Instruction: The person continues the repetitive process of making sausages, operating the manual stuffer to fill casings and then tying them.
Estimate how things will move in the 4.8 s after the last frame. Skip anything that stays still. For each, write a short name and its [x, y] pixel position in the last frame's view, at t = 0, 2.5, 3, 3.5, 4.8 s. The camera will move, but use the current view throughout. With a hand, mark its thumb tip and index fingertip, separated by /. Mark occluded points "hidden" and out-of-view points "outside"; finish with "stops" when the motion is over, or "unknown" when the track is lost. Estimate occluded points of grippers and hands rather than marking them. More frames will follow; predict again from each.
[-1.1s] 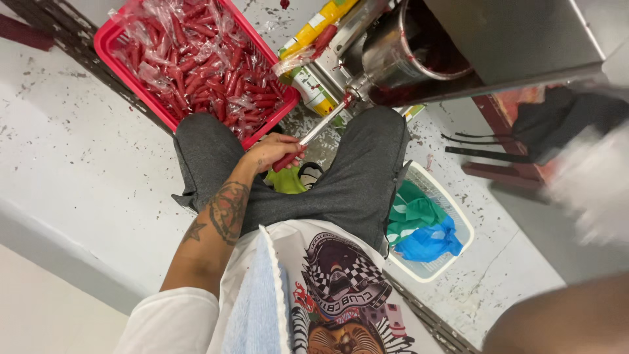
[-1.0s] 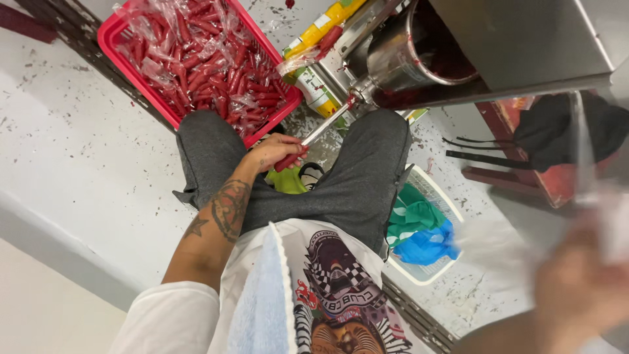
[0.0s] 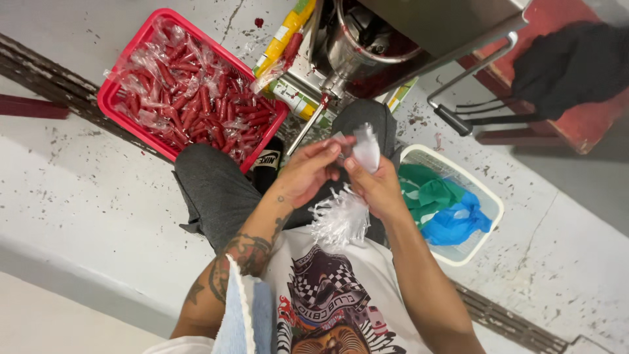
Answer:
bundle of clear plastic casings: [346, 202] hidden hidden [533, 164] [339, 193]
sausage in clear casing: [339, 144] [289, 160] [282, 167] [286, 163] hidden
left hand: [339, 153]/[346, 144] [306, 145]/[308, 149] [300, 154]/[301, 156] [298, 163]/[305, 162] [325, 139]/[329, 136]

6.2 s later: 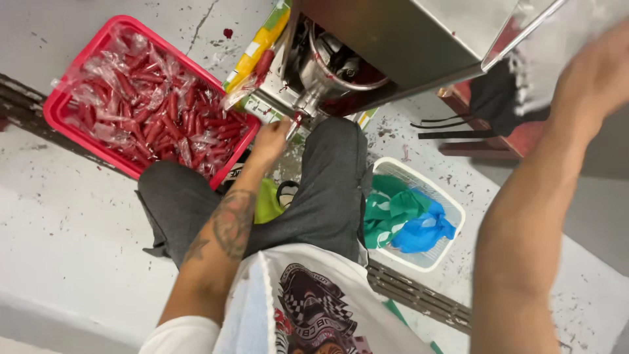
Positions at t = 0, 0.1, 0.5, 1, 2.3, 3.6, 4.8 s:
bundle of clear plastic casings: [550, 64] [516, 70] [397, 188] [400, 179] [312, 206] [336, 197] [452, 216]
metal crank with black grip: [536, 25] [523, 19] [448, 101] [449, 93] [449, 76] [449, 76] [479, 130]
sausage in clear casing: [291, 130] [278, 143] [260, 168] [257, 175] hidden hidden hidden
sausage in clear casing: hidden hidden hidden hidden hidden [248, 166] [267, 162]
left hand: [289, 122]/[289, 130] [281, 150]/[282, 150] [272, 158]/[273, 159] [269, 164]/[270, 161] [307, 163]/[307, 148] [248, 174]/[248, 166] [275, 154]/[280, 157]
right hand: [607, 33]/outside outside/[587, 4] [419, 144]/[419, 143] [417, 137]/[421, 137] [315, 168]/[319, 172] [352, 147]/[345, 163] [492, 198]/[496, 192]

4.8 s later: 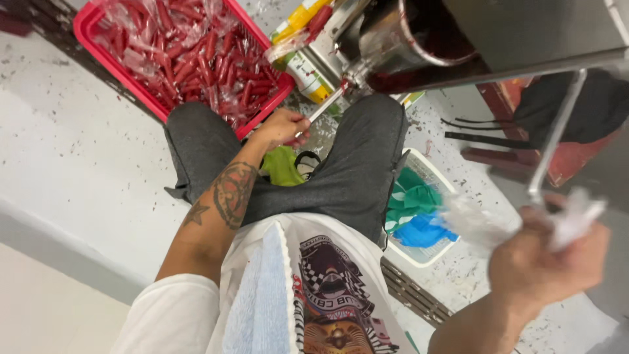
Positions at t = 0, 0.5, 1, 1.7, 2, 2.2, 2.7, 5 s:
bundle of clear plastic casings: [491, 224] [509, 221] [524, 218] [348, 191] [350, 189] [349, 188] [353, 183] hidden
metal crank with black grip: [553, 143] [581, 135] [604, 130] [511, 86] [511, 86] [511, 86] [511, 86] hidden
sausage in clear casing: [298, 136] [280, 147] [277, 150] hidden hidden hidden hidden hidden
sausage in clear casing: hidden hidden hidden hidden [356, 134] [351, 130] [274, 130] [286, 149]
left hand: [309, 129]/[311, 133] [297, 138]/[298, 143] [299, 147]/[298, 141] [365, 157]/[353, 137] [350, 132]/[347, 117] [359, 141]/[361, 133] [272, 138]/[270, 130] [305, 139]/[303, 139]

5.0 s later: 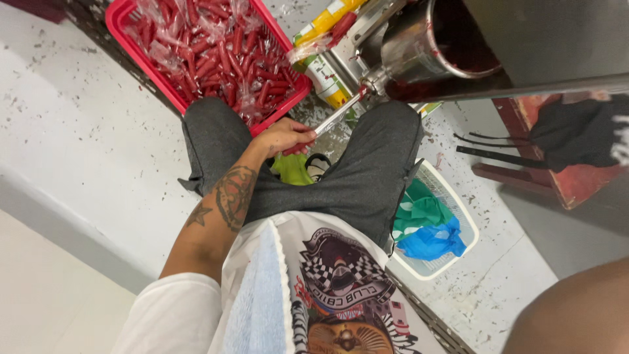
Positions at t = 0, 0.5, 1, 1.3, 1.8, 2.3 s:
bundle of clear plastic casings: hidden hidden [569, 217] [394, 245] [357, 194] [358, 176]
left hand: [317, 139]/[315, 139] [310, 143]/[314, 143] [308, 136]/[308, 137] [332, 153]/[331, 119] [350, 129]/[345, 110] [344, 133]/[335, 132]

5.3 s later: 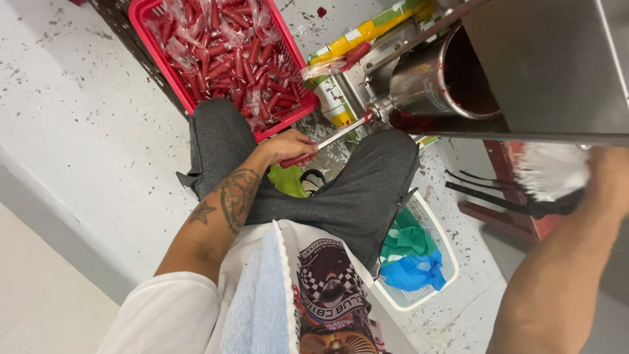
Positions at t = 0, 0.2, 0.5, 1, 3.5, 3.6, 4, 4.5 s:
bundle of clear plastic casings: hidden hidden [387, 238] [362, 210] hidden [544, 182] [437, 222] [431, 242]
metal crank with black grip: [517, 158] [517, 158] [517, 158] [517, 158] hidden hidden [519, 162] [510, 175]
sausage in clear casing: [298, 159] [298, 161] [298, 135] hidden hidden hidden hidden hidden
sausage in clear casing: hidden hidden hidden [384, 162] [313, 149] [310, 152] [304, 154] [294, 158]
left hand: [320, 153]/[317, 158] [313, 160]/[316, 159] [300, 139]/[296, 127] [381, 161]/[377, 154] [337, 152]/[324, 151] [332, 151]/[322, 150] [334, 149]/[331, 145] [318, 152]/[314, 155]

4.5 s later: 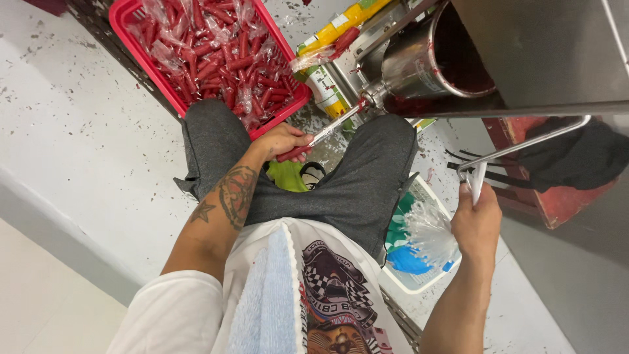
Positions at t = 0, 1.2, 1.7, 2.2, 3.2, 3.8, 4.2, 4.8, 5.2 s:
bundle of clear plastic casings: [437, 224] [361, 197] [354, 188] [368, 185] [439, 186] [493, 261] [520, 263] [390, 223] [354, 198]
metal crank with black grip: [513, 149] [527, 117] [527, 117] [527, 117] [521, 131] [550, 175] [584, 184] [567, 124] [567, 124]
sausage in clear casing: hidden hidden [365, 157] [289, 134] [321, 136] [309, 147] [294, 154] [300, 146] hidden
left hand: [316, 144]/[313, 148] [380, 158]/[369, 147] [363, 139]/[368, 137] [287, 143]/[290, 134] [325, 144]/[320, 151] [329, 140]/[330, 145] [317, 146]/[316, 151] [310, 153]/[312, 152] [378, 159]/[372, 150]
right hand: [472, 194]/[470, 195] [361, 172]/[372, 172] [389, 155]/[378, 163] [408, 150]/[399, 164] [469, 162]/[474, 155] [529, 249]/[545, 243] [588, 265]/[606, 254] [416, 181]/[413, 192] [354, 168]/[368, 168]

